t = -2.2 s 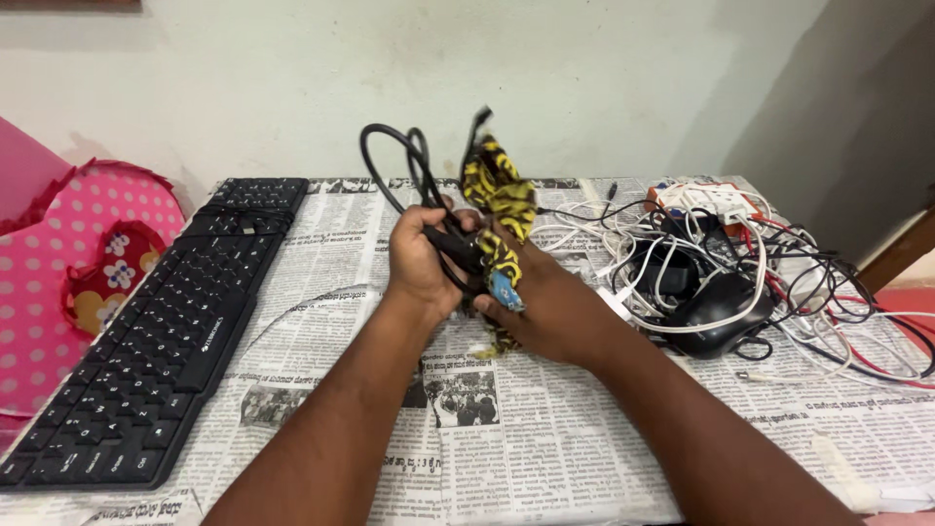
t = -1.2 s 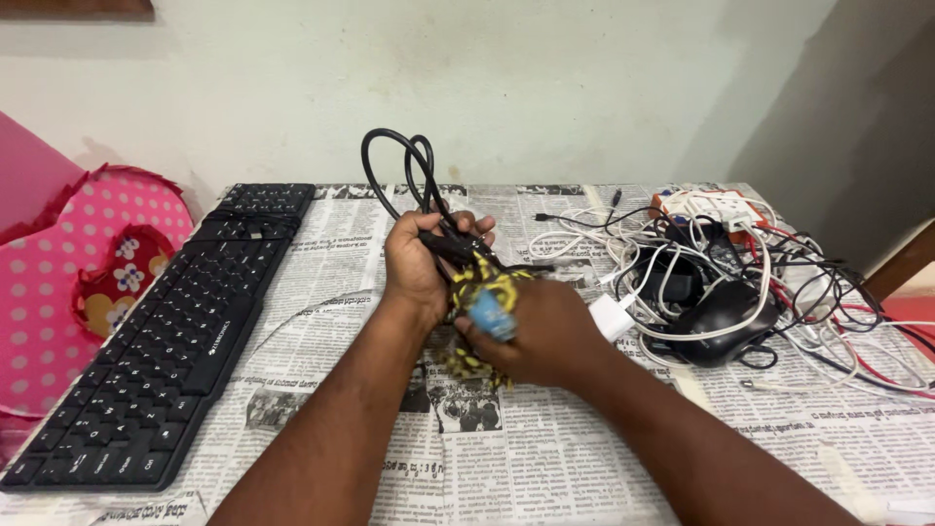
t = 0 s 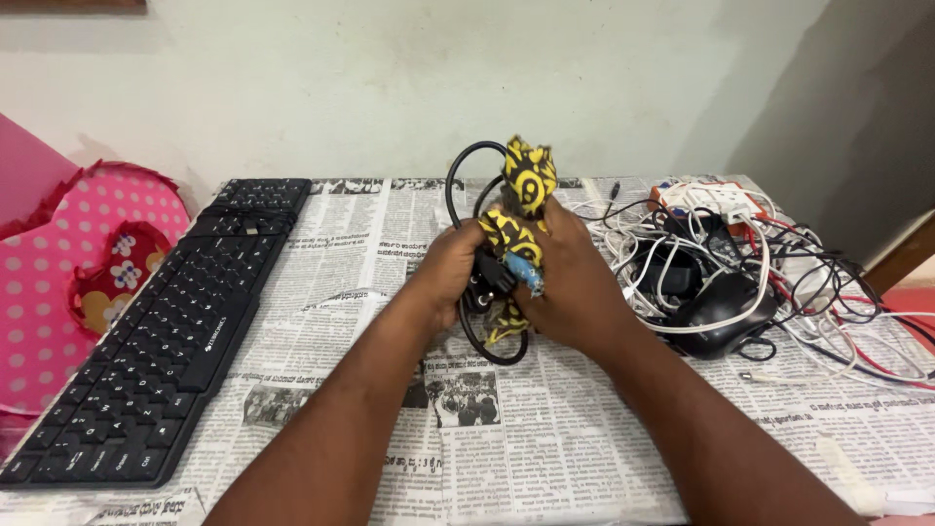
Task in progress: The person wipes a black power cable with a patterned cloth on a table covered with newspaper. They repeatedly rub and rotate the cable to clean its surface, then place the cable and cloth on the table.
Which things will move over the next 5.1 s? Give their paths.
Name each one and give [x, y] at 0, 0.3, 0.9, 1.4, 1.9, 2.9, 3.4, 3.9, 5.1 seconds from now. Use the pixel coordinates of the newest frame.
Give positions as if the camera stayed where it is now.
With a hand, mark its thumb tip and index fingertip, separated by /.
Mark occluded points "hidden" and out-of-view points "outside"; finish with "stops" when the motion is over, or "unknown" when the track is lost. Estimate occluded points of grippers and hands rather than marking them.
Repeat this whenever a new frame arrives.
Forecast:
black power cable: [482, 263] [455, 246] [484, 280] [455, 340] [456, 325] [455, 322] [502, 282] [497, 255] [469, 225]
yellow and black patterned cloth: [519, 222] [547, 229] [539, 199] [539, 243] [527, 242] [523, 196] [560, 204] [575, 196] [500, 225]
left hand: [487, 224]/[511, 234] [464, 220]/[464, 202] [513, 254]/[518, 185] [497, 274]/[502, 170] [499, 268]/[512, 190] [512, 267]/[518, 219] [513, 277]/[534, 210] [508, 243]/[519, 199] [471, 203]/[487, 195]
right hand: [517, 289]/[502, 217] [544, 244]/[550, 210] [538, 258]/[550, 185] [526, 249]/[529, 221] [520, 273]/[521, 229] [519, 251]/[505, 207] [555, 247]/[551, 193] [565, 210]/[574, 184] [520, 275]/[500, 239]

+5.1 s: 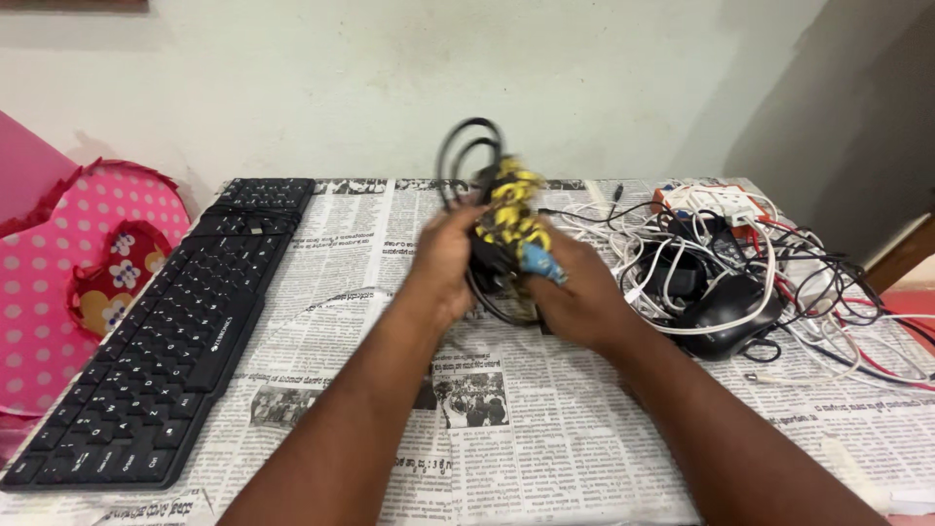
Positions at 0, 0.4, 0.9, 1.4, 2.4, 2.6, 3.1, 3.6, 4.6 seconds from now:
black power cable: [479, 226] [467, 226] [449, 220] [445, 211] [455, 199] [466, 196] [468, 226] [463, 178] [203, 283]
yellow and black patterned cloth: [511, 226] [584, 204] [542, 239] [506, 240] [511, 233] [532, 237] [562, 197] [588, 201] [535, 260]
left hand: [482, 204]/[497, 196] [475, 194]/[472, 208] [451, 176]/[453, 173] [450, 189]/[452, 205] [492, 207]/[490, 205] [495, 192]/[502, 201] [478, 208]/[482, 215] [491, 217]/[445, 189] [251, 231]/[241, 245]
right hand: [531, 277]/[511, 241] [595, 222]/[591, 212] [584, 239]/[573, 240] [476, 304]/[497, 231] [511, 286]/[496, 214] [515, 271]/[533, 208] [527, 245]/[545, 199] [568, 241]/[591, 185] [521, 299]/[529, 235]

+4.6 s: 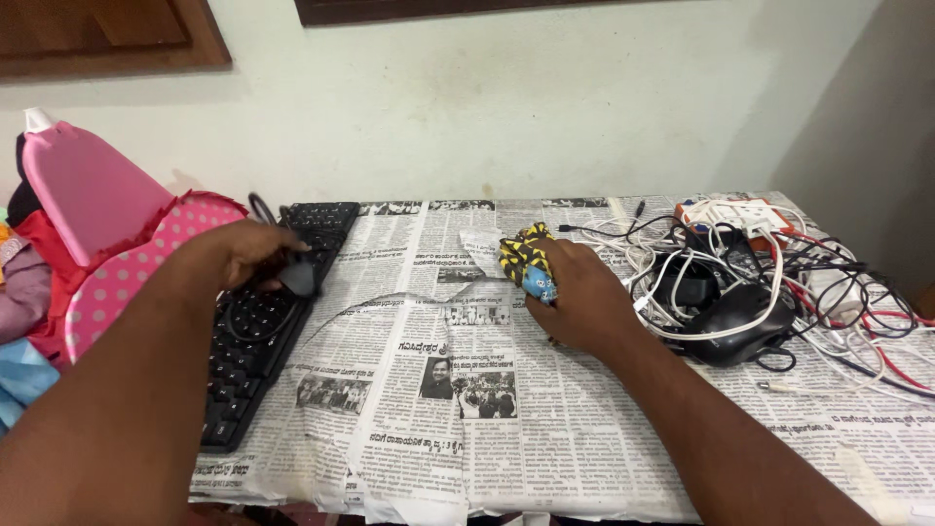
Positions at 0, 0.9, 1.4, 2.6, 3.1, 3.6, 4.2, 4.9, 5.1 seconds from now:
black power cable: [267, 285] [331, 261] [282, 260] stops
yellow and black patterned cloth: [527, 260] [496, 290] [508, 330] [509, 299] stops
black charger with thin cable: [643, 241] [643, 241] [632, 225] [504, 144] [519, 150] [553, 218] [452, 219] [521, 259] [529, 266]
left hand: [306, 244]/[298, 256] [348, 235]/[308, 216] [571, 223]/[588, 213] [406, 81]/[413, 91] [468, 203]/[407, 132] [589, 249]/[562, 201] [384, 191]/[403, 202] [521, 245]/[513, 207] [519, 239]/[510, 206]
right hand: [531, 302]/[538, 244] [486, 364]/[481, 312] [482, 350]/[484, 316] [571, 235]/[585, 201] [590, 203]/[582, 208] [562, 188]/[574, 163] [626, 290]/[619, 286] [628, 284]/[615, 269] [618, 225]/[610, 205]

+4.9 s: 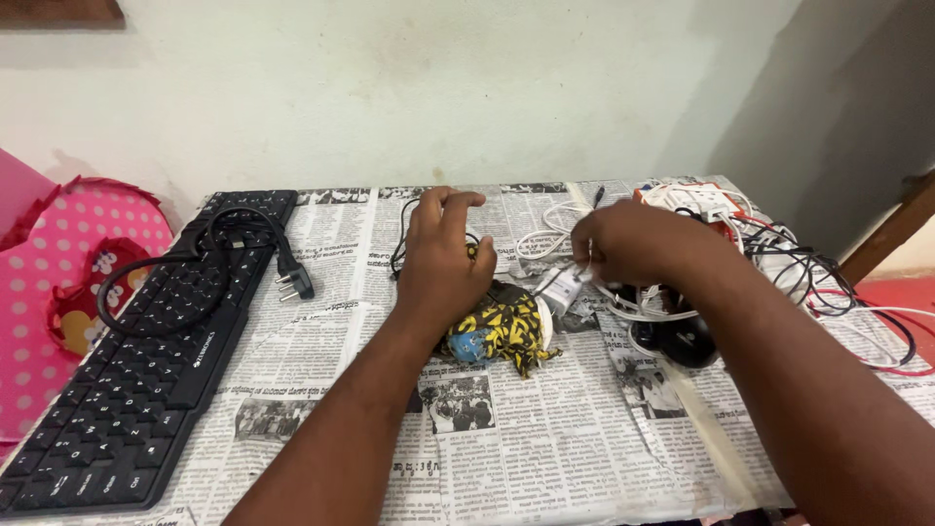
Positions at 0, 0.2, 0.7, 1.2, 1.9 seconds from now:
yellow and black patterned cloth: [494, 321] [494, 321] [494, 321] [494, 321] [470, 315]
black charger with thin cable: [497, 260] [510, 270] [487, 277] [598, 348] [427, 216]
left hand: [488, 240]/[478, 198] [485, 233]/[475, 196] [503, 233]/[515, 222] [617, 390]/[603, 325] [400, 190]/[425, 184]
right hand: [599, 276]/[584, 261] [590, 216]/[581, 195] [489, 216]/[498, 197] [556, 243]/[546, 228] [478, 354]/[452, 310]

